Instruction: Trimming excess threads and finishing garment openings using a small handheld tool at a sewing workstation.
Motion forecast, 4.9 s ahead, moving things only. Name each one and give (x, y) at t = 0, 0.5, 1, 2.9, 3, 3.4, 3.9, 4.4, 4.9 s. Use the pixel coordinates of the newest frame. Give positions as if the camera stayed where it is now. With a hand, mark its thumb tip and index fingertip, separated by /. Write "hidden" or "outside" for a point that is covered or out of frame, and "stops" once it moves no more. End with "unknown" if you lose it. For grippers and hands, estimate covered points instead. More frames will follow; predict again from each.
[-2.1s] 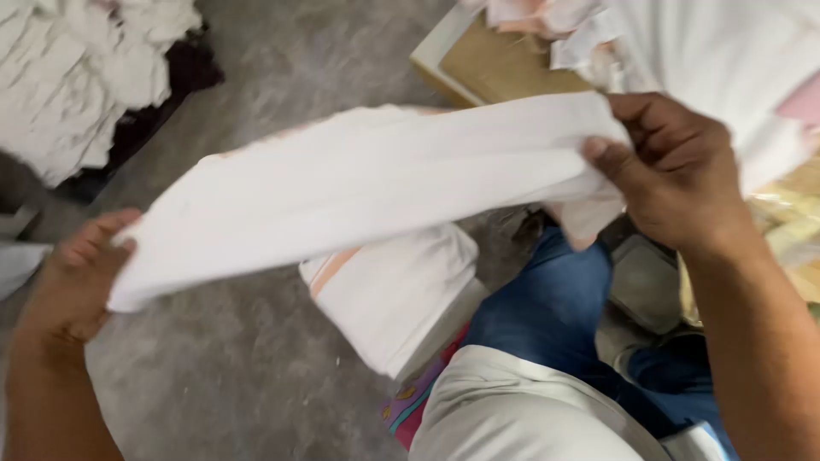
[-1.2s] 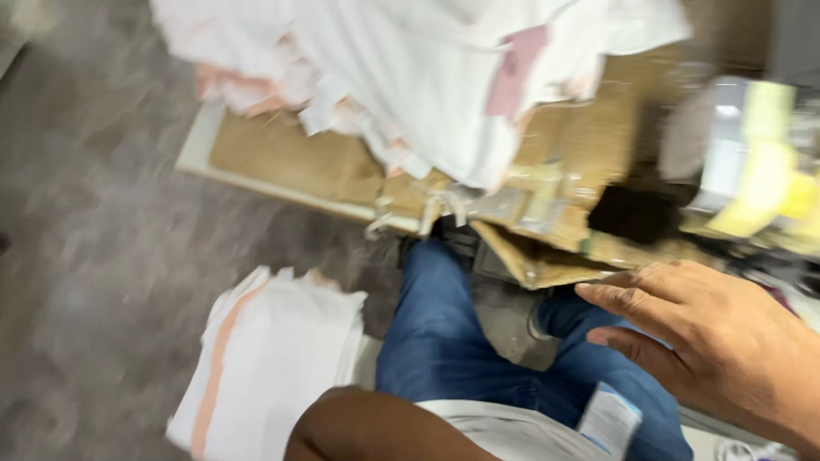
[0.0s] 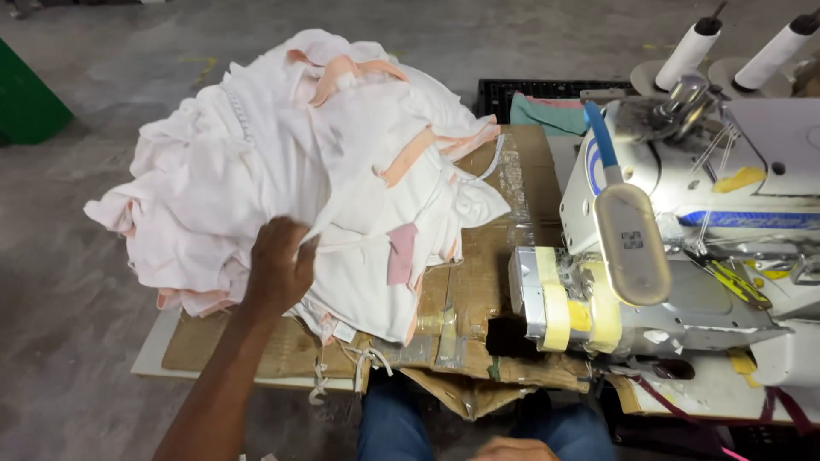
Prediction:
white shirt with peach cuffs: (352, 160) (334, 182) (420, 212) (409, 392) (422, 412) (265, 403) (392, 256) (399, 275) (394, 272)
left hand: (313, 238)/(309, 238) (252, 233)/(227, 210) (467, 314)/(471, 304) unknown

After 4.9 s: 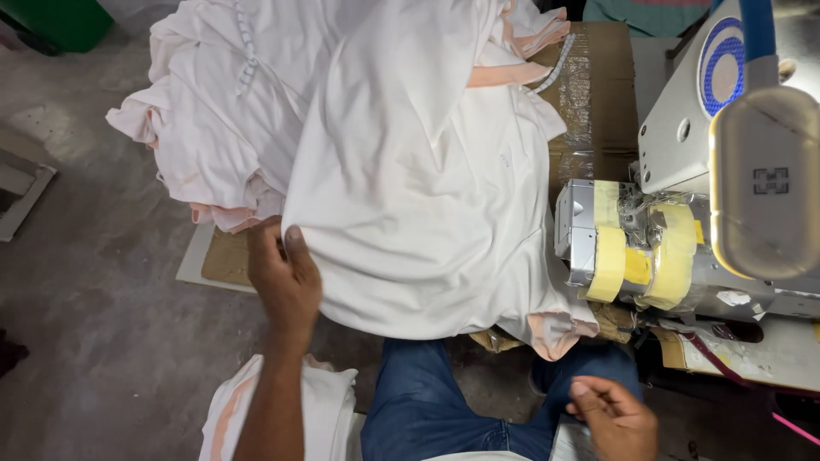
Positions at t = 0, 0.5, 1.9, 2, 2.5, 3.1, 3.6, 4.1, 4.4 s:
white shirt with peach cuffs: (416, 199) (468, 205) (474, 223) (479, 232) (486, 238) (481, 237) (484, 238) (490, 251) (495, 263)
left hand: (307, 238)/(297, 236) (361, 211)/(362, 168) (432, 143)/(407, 174) (464, 190)/(447, 219) (527, 342)/(506, 283) (501, 333)/(505, 297) (501, 324)/(508, 310) (519, 356)/(528, 344) (507, 392)/(518, 383)
right hand: (577, 386)/(578, 377) (518, 360)/(516, 337) (468, 319)/(480, 276) (469, 328)/(487, 276) (537, 340)/(537, 342) (598, 329)/(586, 323) (573, 344)/(564, 337) (551, 403)/(553, 392) (778, 313)/(814, 300)

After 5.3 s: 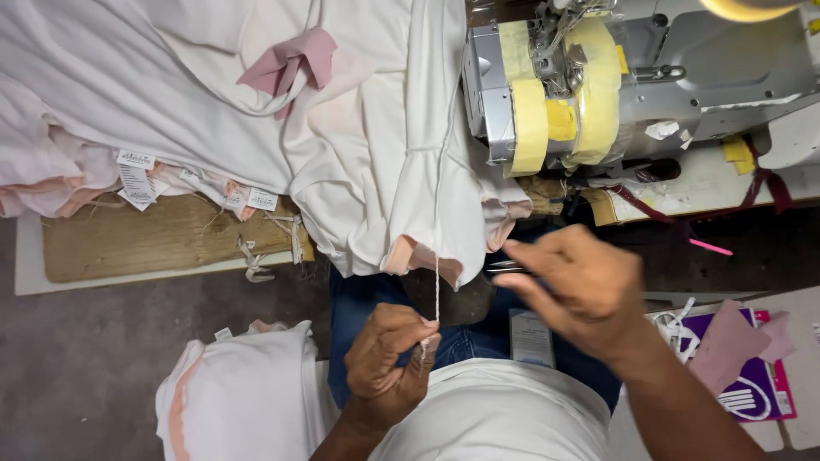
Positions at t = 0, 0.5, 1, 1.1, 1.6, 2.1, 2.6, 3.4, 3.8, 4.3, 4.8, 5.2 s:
white shirt with peach cuffs: (391, 166) (390, 166) (384, 155) (383, 157) (378, 165) (386, 155) (391, 147) (391, 134) (394, 137) (407, 130) (429, 139) (455, 193)
yellow thread snips: (525, 268) (531, 241) (546, 216) (532, 217) (508, 258) (529, 206) (520, 199) (473, 233) (527, 243) (566, 248) (571, 235) (614, 191)
left hand: (432, 334)/(434, 328) (457, 366)/(453, 359) (506, 226)/(511, 228) (498, 241)/(503, 243) (434, 276)/(400, 252) (399, 243)/(410, 194) (412, 241)/(434, 209) (423, 198)/(413, 202) (442, 234)/(459, 210) (460, 224)/(505, 201) (454, 149)/(474, 151) (498, 60)/(500, 67)
right hand: (505, 281)/(512, 241) (498, 242)/(518, 222) (535, 212)/(546, 201) (524, 217)/(532, 207) (462, 266)/(483, 219) (505, 210)/(498, 217) (495, 199)/(489, 219) (443, 218)/(452, 196) (494, 219)/(493, 222) (534, 213)/(529, 210) (530, 209)/(515, 209) (570, 162)/(564, 169)

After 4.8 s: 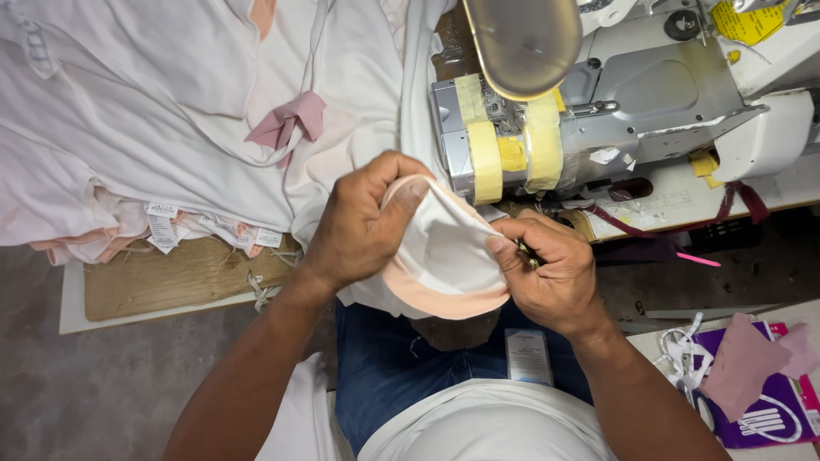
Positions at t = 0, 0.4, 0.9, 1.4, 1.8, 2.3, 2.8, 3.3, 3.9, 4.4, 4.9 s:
white shirt with peach cuffs: (397, 179) (428, 223) (421, 210) (422, 201) (422, 197) (430, 199) (448, 200) (433, 223) (424, 187) (437, 160) (426, 168)
yellow thread snips: (527, 254) (558, 214) (561, 200) (560, 198) (553, 188) (561, 202) (633, 200) (663, 146) (701, 80) stops
left hand: (420, 186)/(438, 186) (458, 108)/(462, 114) (457, 83)/(454, 93) (449, 94)/(439, 103) (458, 79)/(444, 86) (451, 77)/(437, 78) (458, 141)/(452, 104) (391, 219)/(392, 223) (513, 269)/(523, 242) (490, 209)/(486, 213) (477, 181)/(471, 185)
right hand: (495, 233)/(481, 234) (526, 190)/(524, 195) (520, 169)/(530, 178) (525, 173)/(527, 188) (520, 163)/(523, 182) (521, 178)/(531, 207) (593, 163)/(607, 195) (648, 60)/(678, 58) (524, 261)/(507, 243) (532, 265)/(517, 252) (523, 235)/(512, 227)

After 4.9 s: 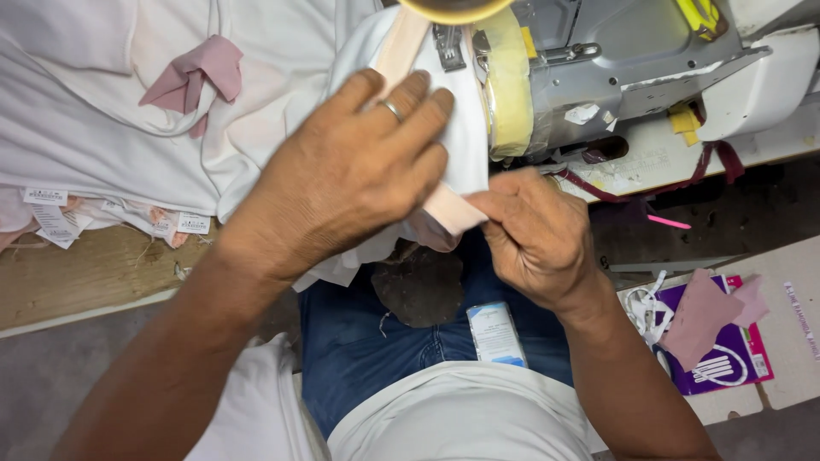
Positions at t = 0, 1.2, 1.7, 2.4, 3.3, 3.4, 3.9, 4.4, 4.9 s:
white shirt with peach cuffs: (359, 128) (361, 166) (361, 99) (345, 106) (353, 207) (348, 205) (359, 145) (361, 163) (367, 122)
left hand: (422, 144)/(415, 148) (456, 311)/(421, 327) (415, 155)/(405, 170) (437, 176)/(446, 165) (427, 133)/(400, 113) (422, 139)/(390, 103) (418, 257)/(402, 257) (458, 280)/(460, 264) (445, 210)/(443, 202)
right hand: (481, 207)/(468, 197) (467, 259)/(455, 243) (501, 250)/(490, 238) (499, 256)/(498, 242) (479, 189)/(479, 194) (480, 180)/(478, 186) (475, 189)/(476, 158) (484, 236)/(466, 226) (480, 256)/(488, 241)

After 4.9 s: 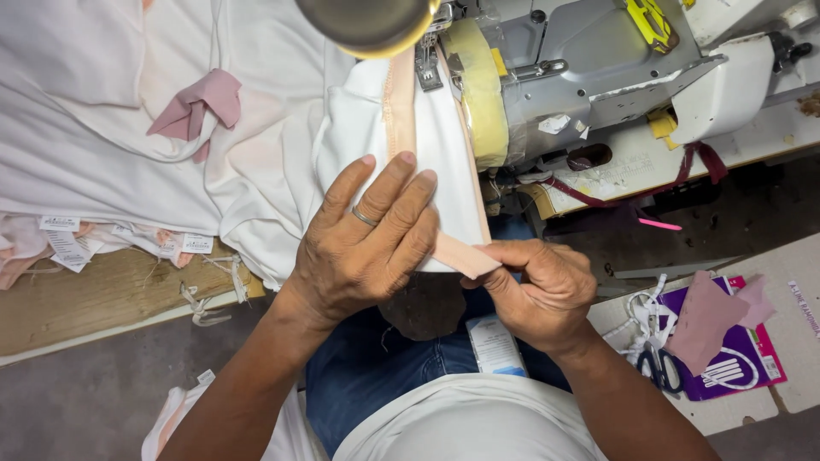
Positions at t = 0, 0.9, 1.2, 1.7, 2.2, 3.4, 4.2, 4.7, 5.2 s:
white shirt with peach cuffs: (359, 141) (356, 209) (373, 172) (365, 162) (347, 132) (365, 158) (331, 124) (361, 205) (359, 147)
left hand: (433, 218)/(432, 211) (366, 168)/(313, 109) (355, 214)/(346, 211) (458, 262)/(453, 264) (420, 156)/(431, 143) (453, 257)/(450, 246) (418, 126)/(424, 110) (365, 182)/(328, 116) (412, 237)/(405, 246)
right hand: (472, 262)/(479, 248) (461, 157)/(462, 145) (463, 171)/(470, 152) (481, 222)/(476, 212) (475, 218)/(471, 210) (484, 237)/(472, 230) (469, 193)/(472, 184) (454, 167)/(460, 152) (452, 210)/(470, 176)

